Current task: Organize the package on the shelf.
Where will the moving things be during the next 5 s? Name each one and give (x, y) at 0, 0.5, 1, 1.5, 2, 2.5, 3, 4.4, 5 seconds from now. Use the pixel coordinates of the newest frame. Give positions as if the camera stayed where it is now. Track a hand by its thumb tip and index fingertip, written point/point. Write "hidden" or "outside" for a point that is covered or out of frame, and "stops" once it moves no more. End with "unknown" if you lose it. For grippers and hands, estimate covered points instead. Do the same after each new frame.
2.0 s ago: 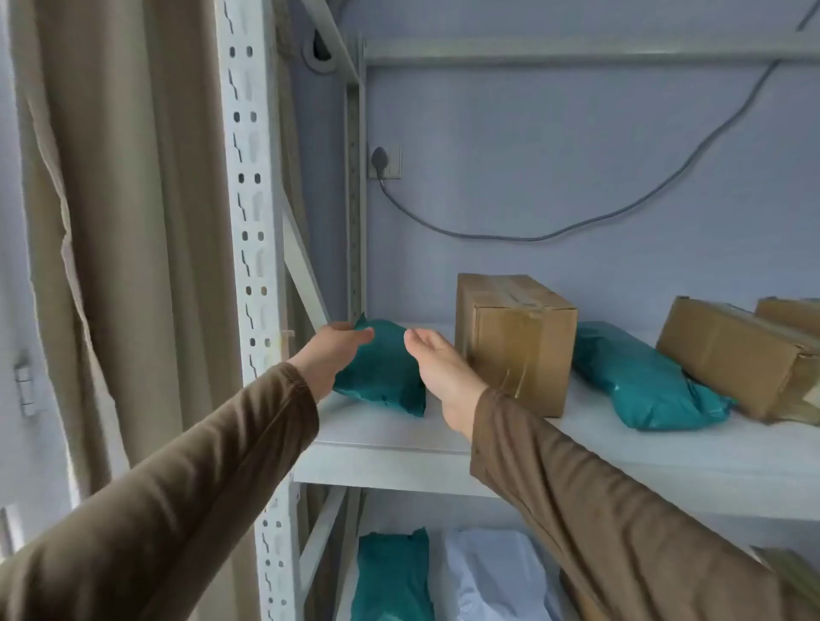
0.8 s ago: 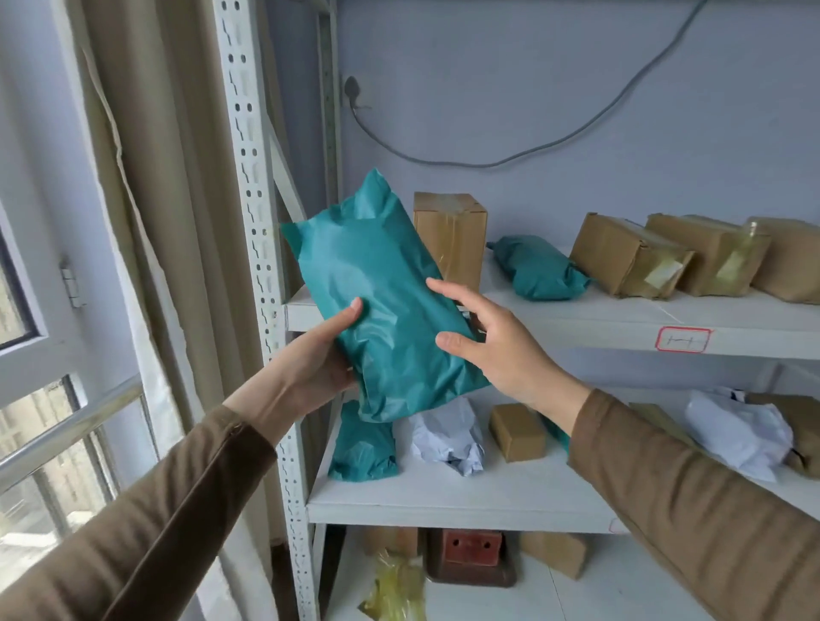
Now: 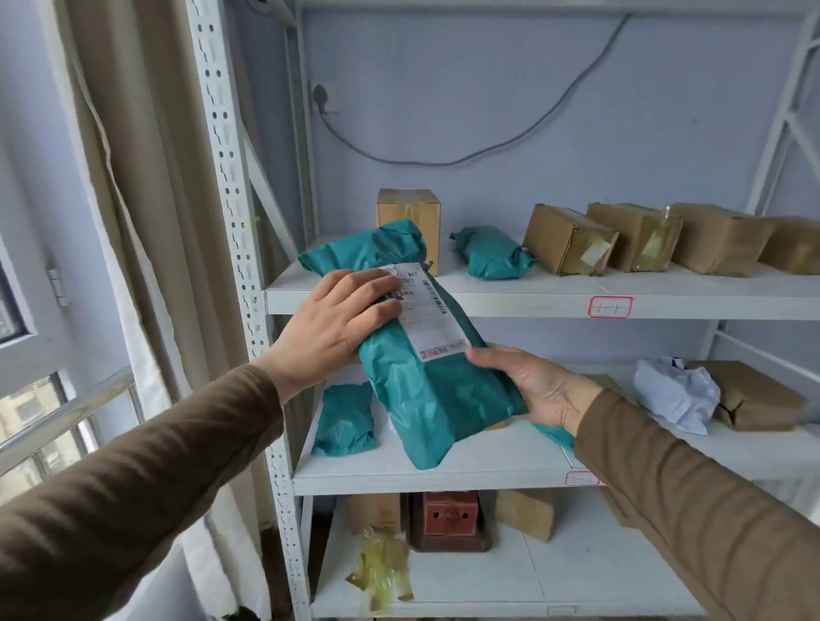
teal mailer bag: (413, 343) (366, 282) (326, 248) stops
large cardboard box: (410, 215) (410, 215) (410, 215) (410, 215) (410, 215) (409, 226) (440, 213) (437, 254) (429, 261)
left hand: (385, 324)/(395, 294) (340, 301)/(340, 310) (317, 262)/(303, 256) (316, 260)/(306, 250) (372, 195)/(362, 192) (388, 199)/(393, 210) (407, 247)/(415, 229) (404, 254)/(432, 263) (375, 285)/(406, 284)
right hand: (461, 352)/(436, 355) (384, 308)/(388, 298) (340, 263)/(341, 257) (348, 270)/(343, 259) (400, 200)/(397, 189) (425, 193)/(435, 210) (494, 244)/(482, 243) (504, 253)/(496, 253) (477, 268)/(478, 266)

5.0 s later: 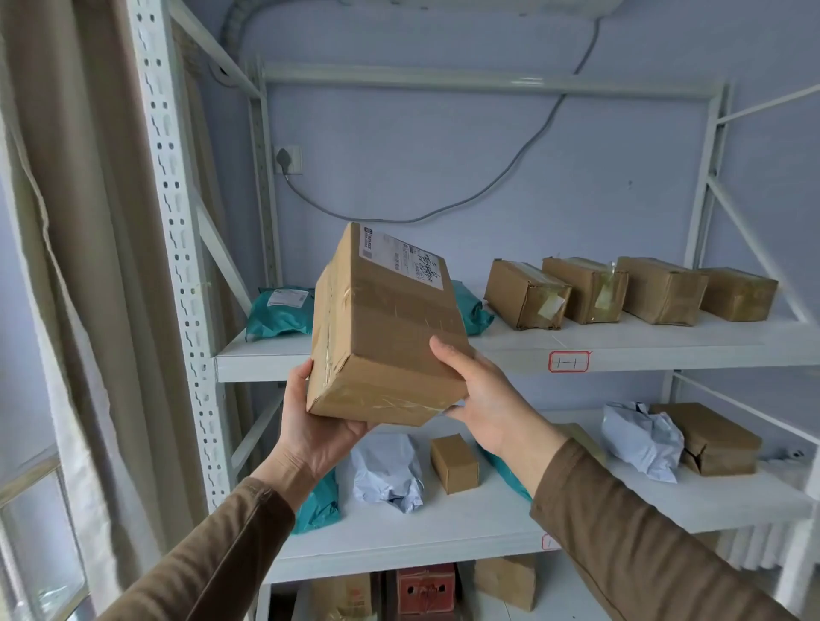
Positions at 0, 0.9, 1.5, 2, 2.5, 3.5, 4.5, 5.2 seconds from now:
large cardboard box: (384, 327) (369, 298) (370, 298) (356, 298) stops
long teal mailer bag: (471, 309) (471, 309) (471, 309) (471, 309) (457, 308) (525, 351) (593, 403) (532, 341)
left hand: (325, 357)/(360, 352) (330, 262)/(333, 287) (335, 272)/(332, 282) (415, 258)/(404, 241) (446, 285)/(435, 288) (512, 348)/(533, 363) (553, 388)/(574, 368) (535, 356)/(510, 364)
right hand: (426, 342)/(431, 335) (400, 264)/(404, 288) (392, 274)/(398, 288) (478, 286)/(479, 281) (488, 295)/(494, 297) (600, 395)/(583, 346) (734, 375)/(655, 401) (561, 366)/(547, 357)

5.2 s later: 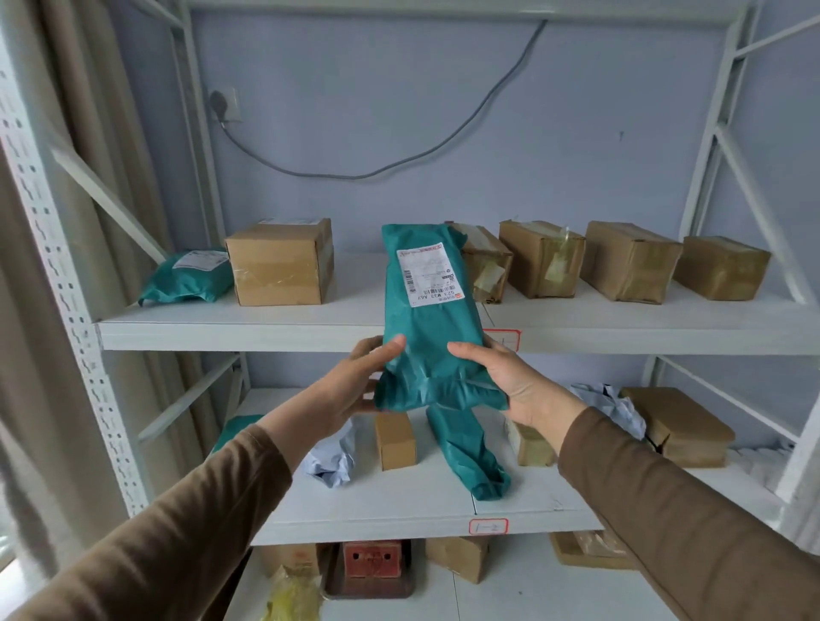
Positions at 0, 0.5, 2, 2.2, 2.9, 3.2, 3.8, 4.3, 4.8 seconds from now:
long teal mailer bag: (432, 318) (385, 281) (376, 275) stops
worn narrow cardboard box: (483, 261) (483, 261) (480, 261) (503, 262) (620, 361) (610, 409) (598, 374) (545, 371) (520, 342)
left hand: (406, 337)/(399, 343) (377, 285)/(371, 287) (464, 249)/(470, 256) (490, 272)/(494, 270) (728, 424)/(584, 335) (665, 489)/(596, 362) (641, 437)/(593, 357) (551, 387)/(557, 381) (505, 369)/(518, 354)
right hand: (446, 349)/(440, 337) (404, 289)/(405, 281) (512, 234)/(504, 253) (542, 255)/(526, 263) (744, 421)/(653, 407) (700, 511)/(654, 425) (669, 403)/(646, 388) (683, 362)/(659, 329) (630, 374)/(613, 349)

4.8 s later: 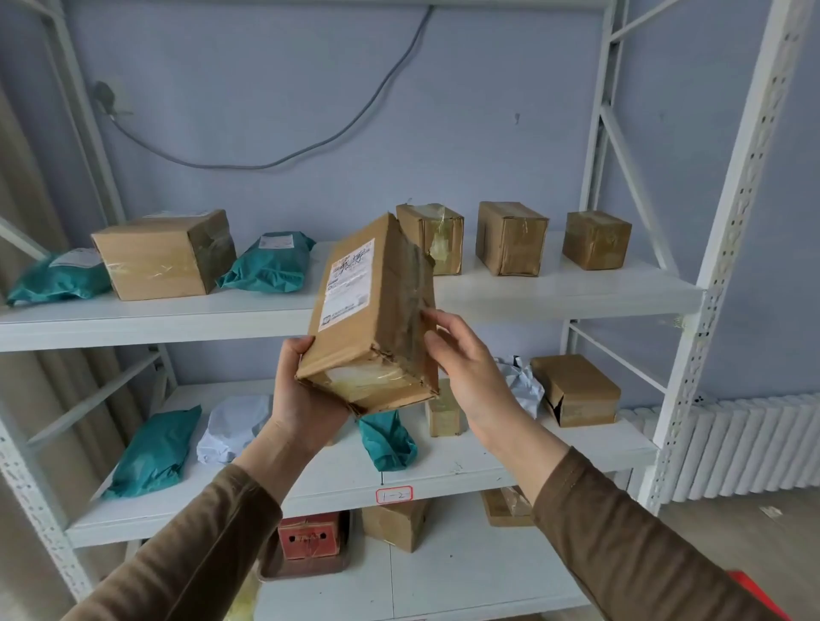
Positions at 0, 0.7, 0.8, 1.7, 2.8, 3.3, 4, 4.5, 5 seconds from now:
worn narrow cardboard box: (372, 316) (363, 262) (360, 259) (352, 248) stops
cardboard box with handwritten label: (433, 236) (433, 236) (433, 236) (433, 236) (457, 222) (492, 284) (492, 306) stops
left hand: (320, 338)/(352, 326) (336, 233)/(349, 252) (336, 227)/(348, 246) (389, 190)/(375, 176) (436, 245)/(431, 232) (469, 304)/(474, 279) (500, 361)/(452, 298) (499, 367)/(449, 307) (486, 353)/(444, 293)
right hand: (428, 335)/(421, 314) (376, 229)/(391, 258) (367, 219)/(378, 256) (444, 211)/(445, 206) (475, 247)/(473, 237) (542, 308)/(512, 312) (509, 362)/(515, 323) (512, 362)/(519, 326) (507, 354)/(514, 318)

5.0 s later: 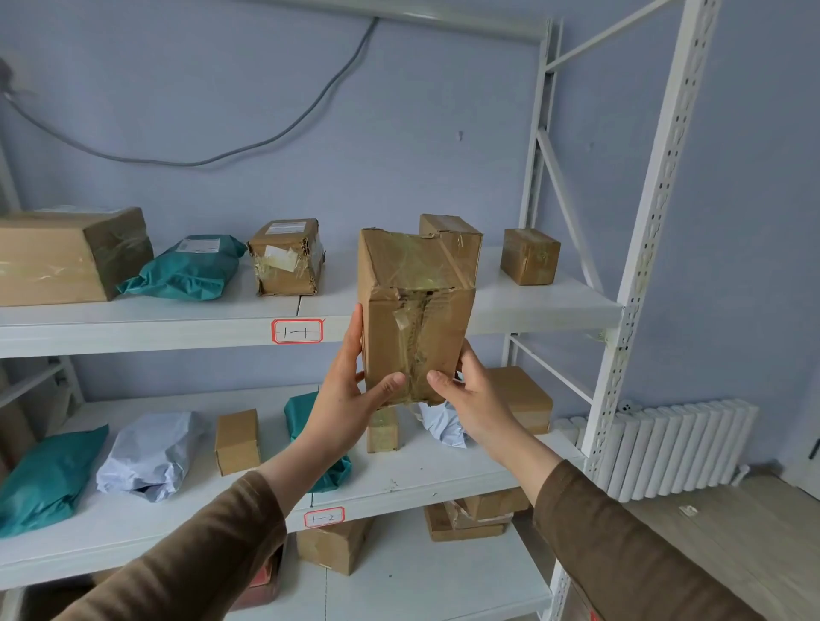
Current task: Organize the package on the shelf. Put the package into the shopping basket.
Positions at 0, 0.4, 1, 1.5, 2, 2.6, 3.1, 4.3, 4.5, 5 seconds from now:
cardboard box with handwritten label: (414, 315) (411, 308) (396, 268) (418, 231) (570, 357) (717, 497) (797, 534) (717, 590) (697, 609) outside
left hand: (404, 370)/(363, 306) (391, 331)/(369, 315) (346, 308)/(370, 306) (399, 248)/(395, 241) (550, 383)/(518, 355) (696, 518)/(683, 504) (781, 550)/(768, 547) (723, 610)/(700, 612) outside outside
right hand: (428, 370)/(436, 333) (436, 328)/(435, 326) (412, 291)/(425, 283) (420, 270)/(435, 247) (582, 401)/(589, 382) (745, 535)/(747, 531) outside/(814, 561) (739, 599)/(728, 608) outside outside

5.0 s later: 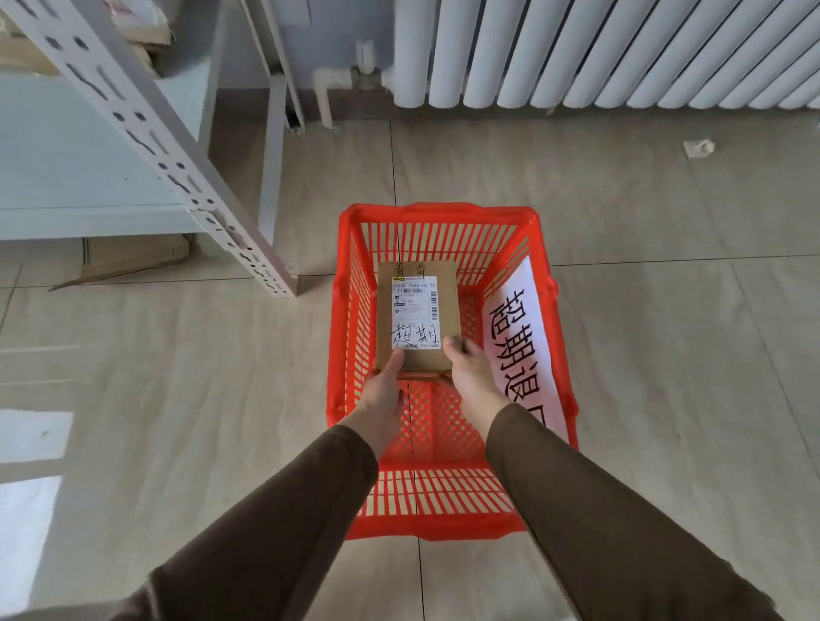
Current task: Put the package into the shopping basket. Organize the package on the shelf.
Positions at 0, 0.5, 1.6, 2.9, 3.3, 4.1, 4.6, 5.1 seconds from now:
left hand: (407, 356)/(410, 358) (388, 350)/(389, 364) unknown

